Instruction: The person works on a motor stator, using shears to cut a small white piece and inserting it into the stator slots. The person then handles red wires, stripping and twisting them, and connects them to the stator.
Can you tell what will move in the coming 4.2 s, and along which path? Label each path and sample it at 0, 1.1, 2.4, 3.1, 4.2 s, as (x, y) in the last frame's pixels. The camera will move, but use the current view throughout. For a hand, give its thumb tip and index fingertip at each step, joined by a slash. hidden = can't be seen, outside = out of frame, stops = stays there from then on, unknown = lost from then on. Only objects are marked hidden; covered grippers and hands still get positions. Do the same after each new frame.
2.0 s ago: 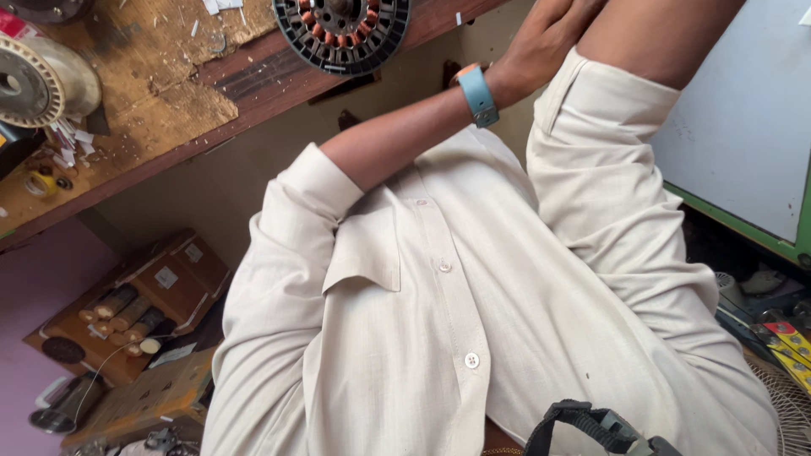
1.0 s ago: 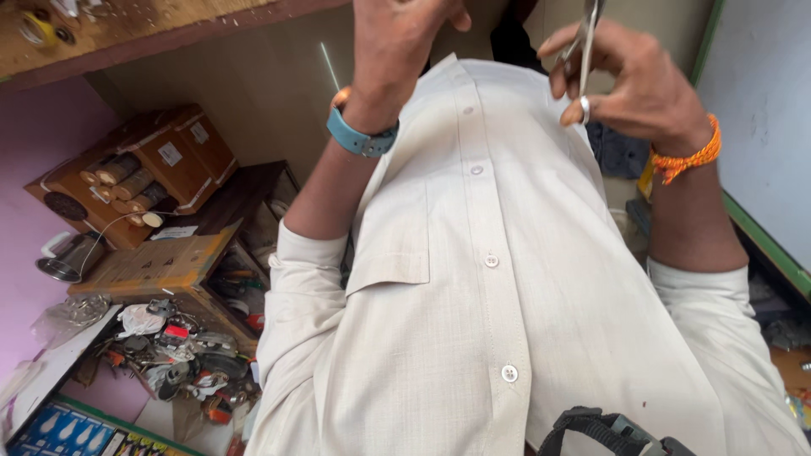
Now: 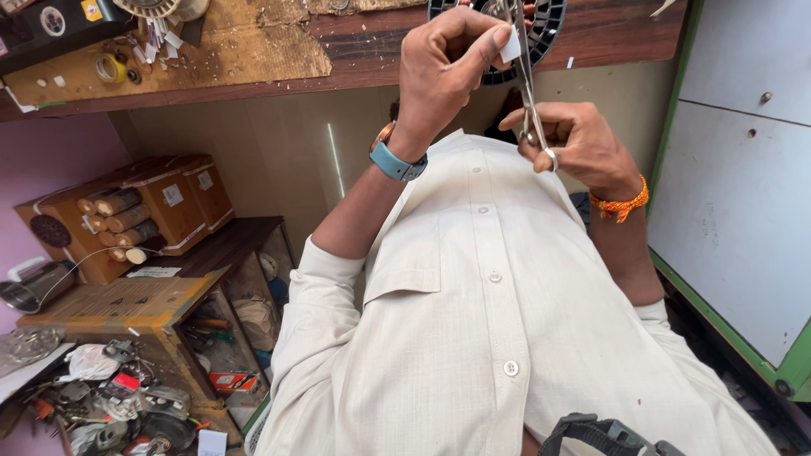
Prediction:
steel shears: (527, 86) (608, 41) (500, 50) (494, 81) (563, 35)
small white insulation paper piece: (509, 46) (518, 109) (452, 32) (468, 38) (464, 80)
left hand: (500, 33)/(505, 37) (515, 112)/(507, 101) (444, 31)/(449, 15) (457, 27)/(464, 27) (451, 79)/(458, 73)
right hand: (528, 169)/(513, 131) (523, 111)/(532, 83) (488, 125)/(480, 95) (499, 157)/(480, 129) (565, 60)/(576, 47)

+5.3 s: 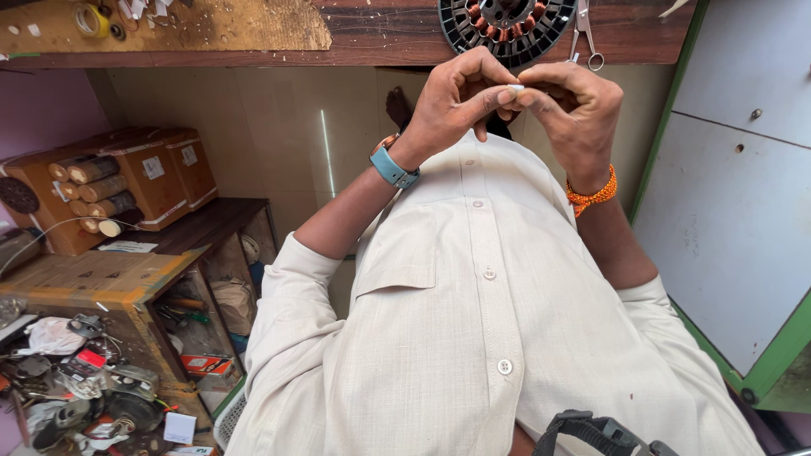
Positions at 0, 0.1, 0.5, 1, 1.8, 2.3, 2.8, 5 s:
steel shears: (583, 24) (583, 24) (583, 24) (583, 24) (583, 24) (583, 24) (560, 58) (577, 40)
small white insulation paper piece: (516, 89) (512, 88) (510, 93) (530, 73) (517, 65) (514, 57) (497, 42) (479, 80)
left hand: (507, 91)/(508, 88) (507, 91)/(507, 86) (508, 93)/(500, 89) (517, 79)/(527, 73) (509, 63)/(515, 57) (509, 66)/(511, 50) (490, 46)/(490, 45) (478, 81)/(473, 82)
right hand: (518, 91)/(524, 77) (519, 87)/(521, 78) (517, 87)/(516, 82) (541, 70)/(536, 70) (528, 60)/(522, 57) (518, 52)/(527, 48) (572, 50)/(588, 57) (575, 27)/(582, 14)

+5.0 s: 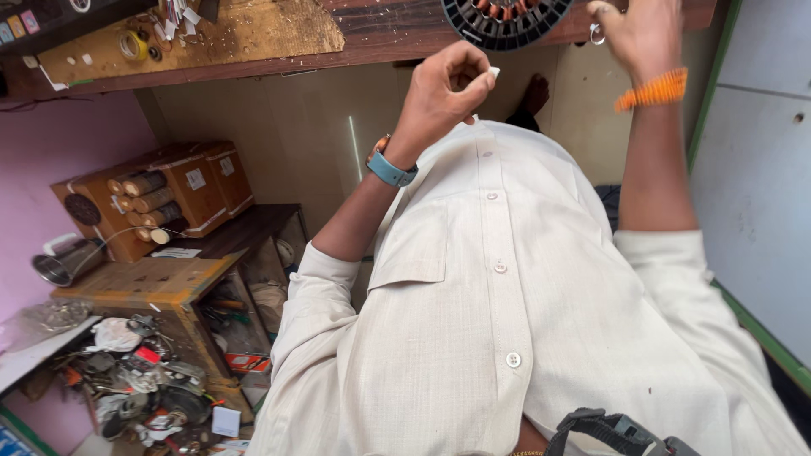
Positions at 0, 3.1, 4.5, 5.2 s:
steel shears: (597, 25) outside hidden hidden
small white insulation paper piece: (493, 72) hidden outside hidden
left hand: (492, 72)/(487, 75) outside (573, 30)/outside unknown
right hand: (594, 12)/outside (681, 382)/(698, 400) outside outside

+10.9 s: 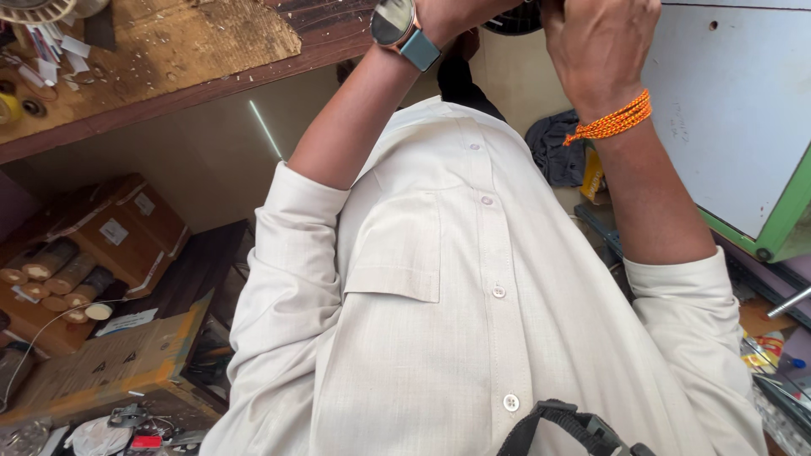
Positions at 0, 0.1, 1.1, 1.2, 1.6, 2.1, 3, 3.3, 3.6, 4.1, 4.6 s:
right hand: outside/(570, 3) outside/(566, 3) outside outside outside outside outside outside outside (649, 3)/(604, 16) (643, 18)/(600, 28)

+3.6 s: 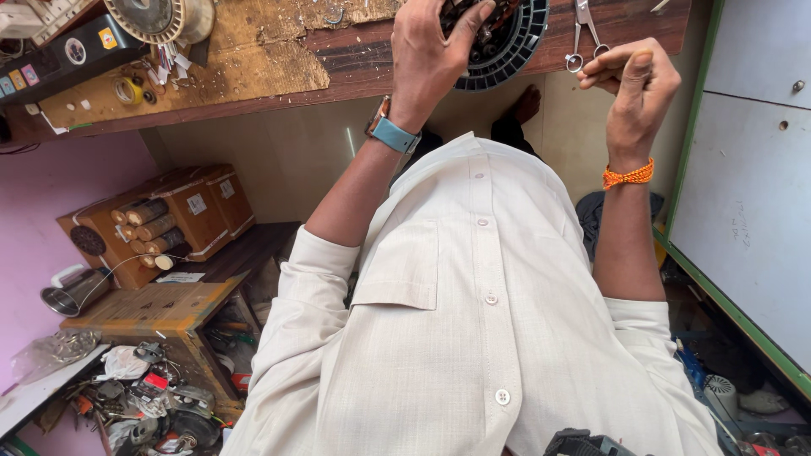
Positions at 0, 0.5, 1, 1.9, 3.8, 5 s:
copper-wound motor stator: (479, 18) (460, 23) (461, 32) (469, 61) (465, 21) (416, 30)
left hand: (489, 9)/outside (459, 27)/(447, 6) (446, 47)/(444, 6) (464, 85)/(459, 47) (445, 29)/outside (398, 45)/(385, 2)
right hand: (643, 57)/(605, 68) (674, 86)/(638, 94) (677, 101)/(639, 106) (659, 104)/(633, 118) (601, 79)/(588, 93) (542, 25)/(533, 34)

